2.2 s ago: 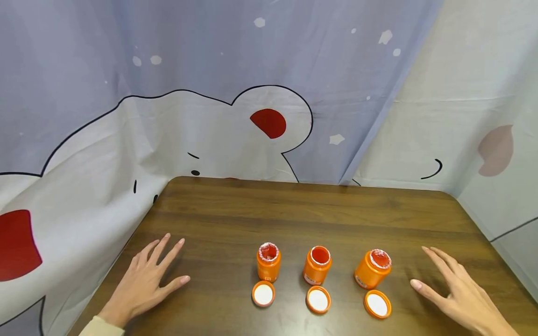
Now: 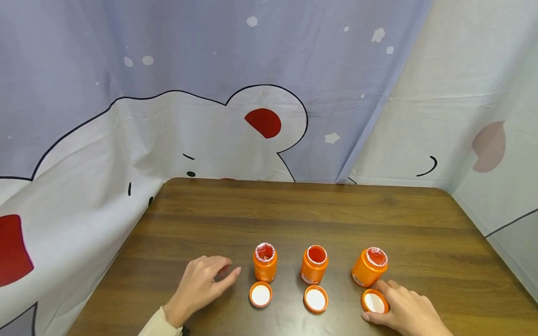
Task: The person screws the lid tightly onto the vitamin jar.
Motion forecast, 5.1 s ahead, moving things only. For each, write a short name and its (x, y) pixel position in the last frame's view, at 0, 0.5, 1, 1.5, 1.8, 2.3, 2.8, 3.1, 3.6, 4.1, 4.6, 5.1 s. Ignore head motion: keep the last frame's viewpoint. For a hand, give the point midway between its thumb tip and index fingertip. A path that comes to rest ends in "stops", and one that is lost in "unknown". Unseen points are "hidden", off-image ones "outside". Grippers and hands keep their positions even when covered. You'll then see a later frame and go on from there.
orange jar lid: (375, 302) (379, 305) (398, 299) (414, 272) (409, 261) (400, 248) (385, 245) (383, 249) (380, 252) stops
left hand: (236, 268) (258, 279) (279, 287) (315, 290) (339, 293) (357, 278) (363, 264) (365, 258) (376, 261) stops
right hand: (364, 302) (372, 305) (393, 302) (397, 267) (394, 258) (392, 251) (373, 240) (372, 244) (370, 252) (371, 257) (371, 256) (367, 253)

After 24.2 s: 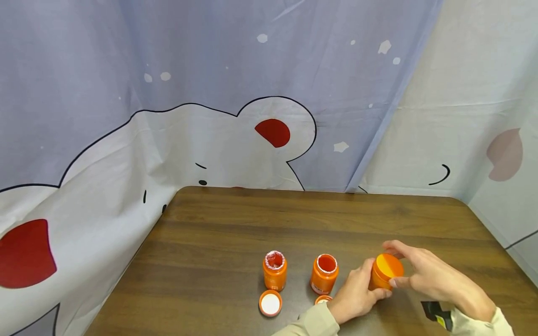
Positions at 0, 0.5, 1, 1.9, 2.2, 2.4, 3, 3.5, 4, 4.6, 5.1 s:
left hand: (384, 274) (384, 274) (384, 274) (384, 276) (384, 276) (385, 276) (383, 274) (381, 271) (368, 256) (339, 265) (331, 270)
right hand: (382, 263) (382, 263) (382, 264) (381, 261) (381, 261) (381, 261) (382, 264) (377, 258) (371, 261) (340, 291) (324, 309)

